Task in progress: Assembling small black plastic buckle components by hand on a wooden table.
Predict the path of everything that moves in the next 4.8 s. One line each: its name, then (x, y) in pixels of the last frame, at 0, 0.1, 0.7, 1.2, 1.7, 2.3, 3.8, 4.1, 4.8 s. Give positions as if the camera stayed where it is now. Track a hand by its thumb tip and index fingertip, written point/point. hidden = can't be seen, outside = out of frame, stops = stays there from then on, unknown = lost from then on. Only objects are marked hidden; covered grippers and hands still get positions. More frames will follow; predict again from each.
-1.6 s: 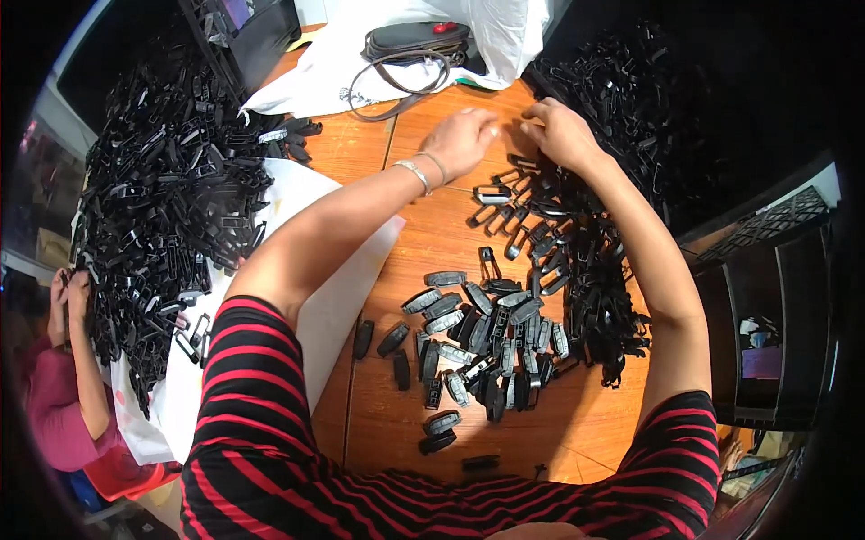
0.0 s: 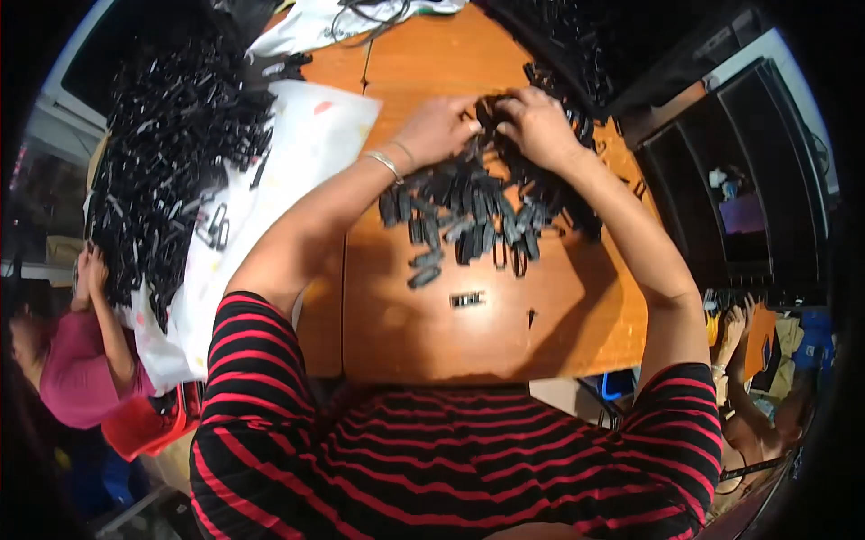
bunch of black buckle loops: (492, 121) (476, 130) (474, 149) stops
black buckle cover: (424, 277) (424, 277) (424, 277) (441, 287) (424, 287) (428, 294) (421, 326) hidden hidden
black buckle loop: (519, 256) (519, 256) (516, 255) (513, 264) (513, 275) (440, 315) (421, 345) hidden hidden
black buckle cover: (427, 259) (427, 259) (427, 259) (427, 259) (427, 259) (427, 259) (427, 259) (463, 283) (477, 275)
left hand: (479, 126)/(477, 104) (441, 152)/(443, 118) (426, 257)/(429, 229) (435, 293)/(434, 282) (407, 289)/(411, 272) (430, 307)/(431, 281) (422, 304)/(434, 317) (464, 296)/(472, 280) (476, 288)/(476, 278)
right hand: (502, 125)/(502, 103) (510, 147)/(509, 127) (515, 255)/(513, 230) (506, 261)/(511, 241) (527, 263)/(518, 249) (446, 309)/(446, 288) (449, 323)/(451, 294) (518, 231)/(510, 216) (543, 222)/(541, 209)

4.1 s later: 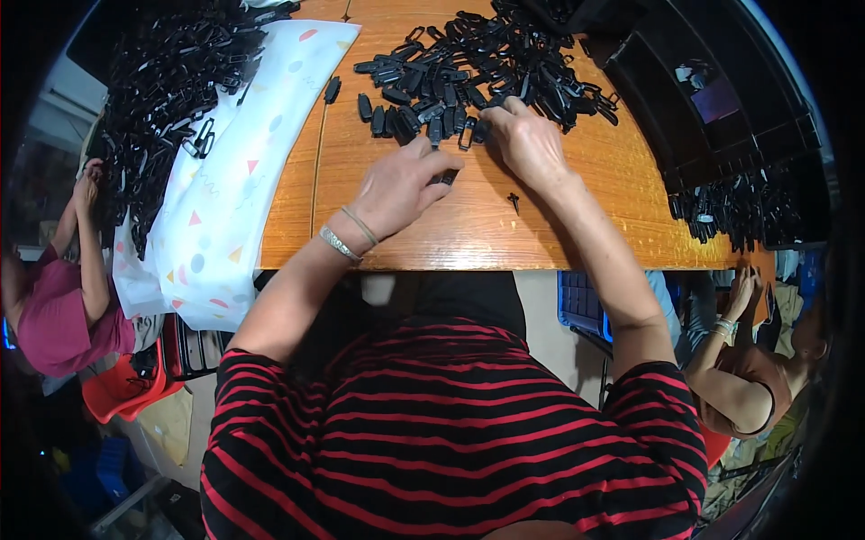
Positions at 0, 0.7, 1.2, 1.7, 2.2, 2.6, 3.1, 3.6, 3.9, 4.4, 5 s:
black buckle cover: hidden hidden hidden (417, 179) (410, 187) (401, 215) hidden hidden hidden hidden hidden
black buckle loop: hidden hidden hidden (416, 179) (409, 187) (400, 215) hidden hidden hidden hidden hidden
black buckle cover: (443, 175) (457, 171) (433, 171) (447, 165) (451, 171) (426, 196) (353, 269) hidden hidden hidden hidden
black buckle loop: hidden (513, 112) (511, 147) (476, 168) (460, 177) (433, 202) (354, 272) hidden hidden hidden hidden
black buckle cover: hidden hidden hidden hidden (403, 159) (403, 159) (403, 159) (403, 159) (406, 150) (416, 183) (416, 168)
black buckle loop: hidden hidden hidden (450, 139) (450, 139) (450, 139) (450, 139) (458, 136) (447, 145) (445, 176) (451, 172)
left hand: (443, 178)/(451, 164) (456, 176)/(456, 167) (439, 180)/(429, 165) (443, 176)/(439, 161) (439, 180)/(444, 164) (427, 203)/(434, 188) (346, 245)/(360, 262) (300, 256)/(298, 250) (395, 168)/(412, 155) (410, 179)/(409, 170) (416, 177)/(416, 156)
right hand: (497, 128)/(488, 114) (522, 126)/(518, 114) (517, 153)/(518, 139) (476, 185)/(483, 165) (462, 190)/(461, 169) (435, 218)/(441, 187) (359, 287)/(351, 248) (468, 142)/(464, 128) (458, 154)/(459, 143) (452, 183)/(451, 172) (457, 184)/(459, 167)

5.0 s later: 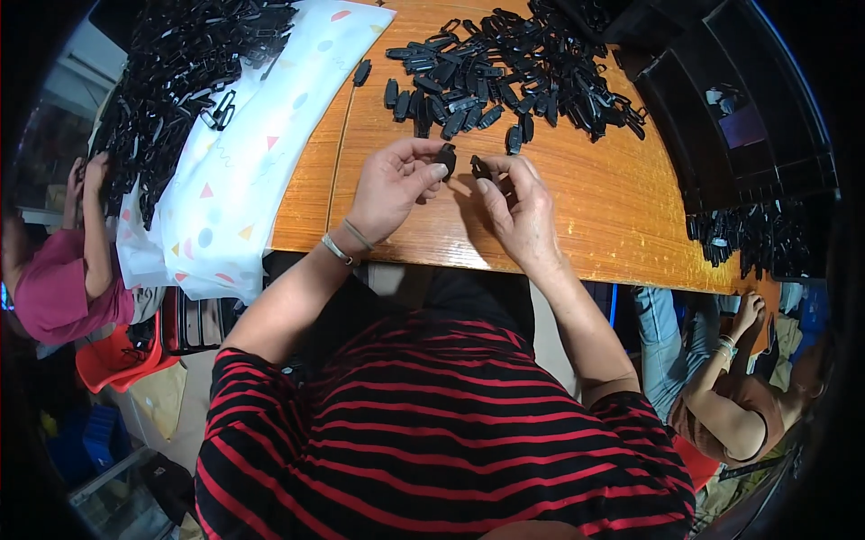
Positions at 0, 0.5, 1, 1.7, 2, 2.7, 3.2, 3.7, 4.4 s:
black buckle loop: (481, 169) (454, 174) hidden hidden hidden hidden hidden hidden hidden
black buckle cover: (514, 139) (514, 139) (514, 139) (517, 152) (510, 162) (499, 163) (493, 151) (478, 144) (479, 150)
black buckle loop: hidden hidden hidden (551, 118) (562, 139) (571, 166) (562, 163) (496, 148) (495, 155)
left hand: (442, 170)/(444, 149) (442, 181)/(445, 159) (456, 178)/(466, 185) (501, 139)/(504, 138) (491, 169)/(487, 154) (492, 173)/(492, 159) (490, 157)/(492, 151) (478, 153)/(484, 140) (476, 160)/(478, 143)
right hand: (484, 182)/(487, 165) (460, 186)/(463, 168) (440, 206)/(457, 179) (549, 127)/(558, 115) (566, 142)/(563, 138) (583, 161)/(574, 151) (563, 166)/(560, 156) (499, 158)/(496, 141) (496, 174)/(497, 147)

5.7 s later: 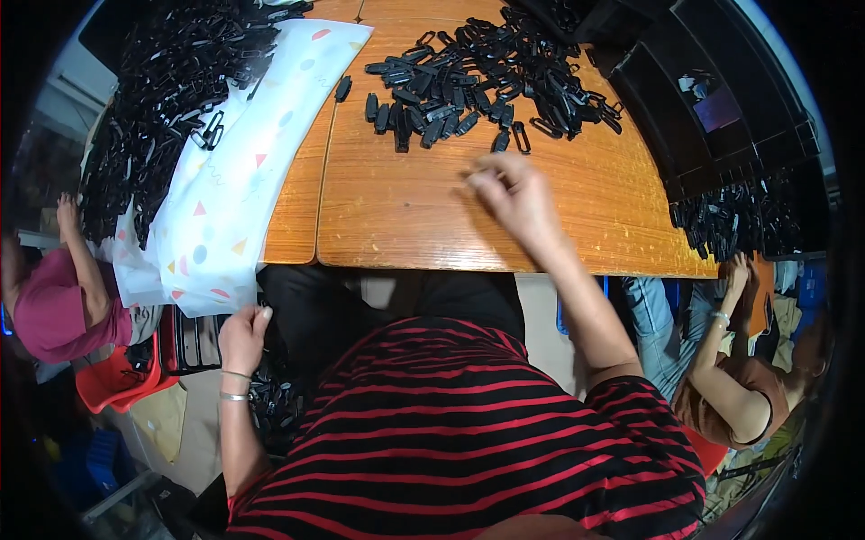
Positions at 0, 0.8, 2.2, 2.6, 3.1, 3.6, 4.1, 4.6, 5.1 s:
black buckle cover: (500, 142) (514, 144) (467, 181) (458, 183) (462, 195) (440, 182) (418, 171) (398, 161) (395, 173)
black buckle loop: (522, 136) (546, 129) (472, 188) (462, 189) (465, 197) (441, 184) (419, 172) (398, 161) (395, 173)
black buckle cover: hidden hidden hidden hidden hidden (406, 115) (400, 120) (440, 153) (437, 154)
black buckle loop: (546, 128) (546, 128) (546, 128) (546, 128) (546, 128) (549, 128) (479, 156) (465, 146) (446, 160)
left hand: (267, 310)/(263, 318) (514, 152)/(502, 141) (468, 173)/(481, 171) (457, 178)/(469, 178) (471, 204)/(471, 191) (417, 112)/(406, 111) (404, 123)/(397, 103) (434, 156)/(433, 140) (433, 167)/(435, 148)
right hand: (471, 180)/(478, 163) (544, 143)/(545, 128) (456, 203)/(470, 161) (442, 205)/(449, 164) (444, 209)/(449, 164) (545, 134)/(549, 120) (487, 161)/(489, 147) (468, 163)/(473, 144) (453, 176)/(454, 153)

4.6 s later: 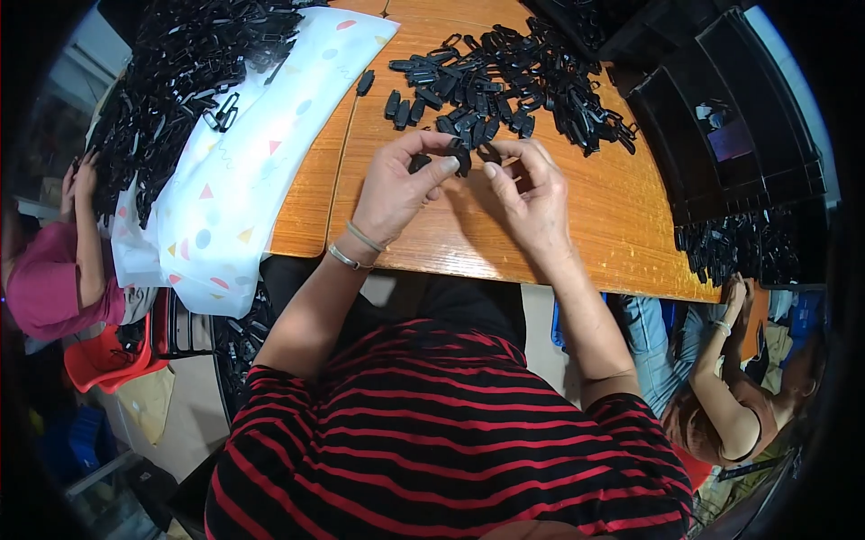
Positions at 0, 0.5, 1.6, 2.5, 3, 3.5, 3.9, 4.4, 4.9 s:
black buckle loop: (488, 154) (469, 167) hidden hidden hidden hidden hidden hidden hidden
black buckle cover: hidden (418, 137) (418, 137) (421, 134) (441, 170) (448, 168) (442, 167) (457, 158) (434, 179)
black buckle loop: hidden hidden hidden (550, 144) (465, 200) (477, 204) (492, 189) (471, 166) (442, 187)
left hand: (453, 160)/(453, 145) (452, 172)/(454, 153) (308, 252)/(320, 269) (410, 158)/(421, 143) (428, 169)/(444, 155) (436, 159)/(438, 157) (436, 168)/(442, 152) (450, 170)/(453, 150) (437, 182)/(446, 170)
right hand: (486, 170)/(492, 153) (470, 182)/(474, 160) (363, 274)/(359, 243) (554, 149)/(561, 134) (478, 217)/(472, 195) (497, 205)/(486, 187) (499, 199)/(503, 183) (471, 179)/(475, 159) (439, 204)/(458, 172)

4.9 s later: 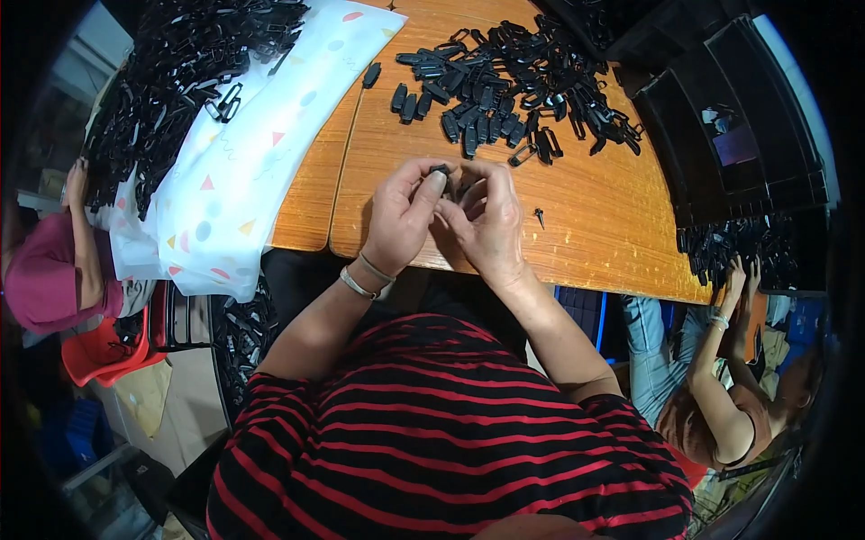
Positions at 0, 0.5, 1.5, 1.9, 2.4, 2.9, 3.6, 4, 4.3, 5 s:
black buckle cover: (441, 174) (439, 180) hidden hidden (413, 161) hidden hidden hidden hidden hidden
black buckle loop: (447, 182) (439, 183) hidden hidden (413, 161) hidden hidden hidden hidden hidden
black buckle cover: hidden hidden (431, 147) (428, 143) (455, 149) (444, 188) hidden hidden hidden hidden
black buckle loop: hidden hidden (484, 179) (480, 176) (467, 159) (449, 196) hidden hidden hidden hidden
black buckle cover: hidden hidden (467, 142) (467, 142) (467, 142) (467, 142) (467, 142) (465, 129) (468, 151) (478, 160)
black buckle loop: (522, 155) (522, 155) (522, 155) (522, 155) (522, 155) (522, 155) (520, 147) (523, 151) (517, 174) (510, 160)
left hand: (444, 177)/(452, 165) (441, 152)/(446, 172) (429, 136)/(422, 128) (433, 150)/(428, 137) (450, 161)/(453, 142) (437, 171)/(452, 174) (286, 298)/(281, 291) (456, 147)/(462, 143) (462, 148)/(473, 136) (472, 158)/(477, 147)
right hand: (444, 200)/(464, 167) (446, 201)/(452, 168) (481, 204)/(488, 190) (482, 186)/(494, 170) (465, 170)/(471, 149) (427, 202)/(453, 156) (507, 157)/(520, 145) (520, 164)/(534, 159) (526, 182)/(530, 176) (510, 176)/(519, 161)

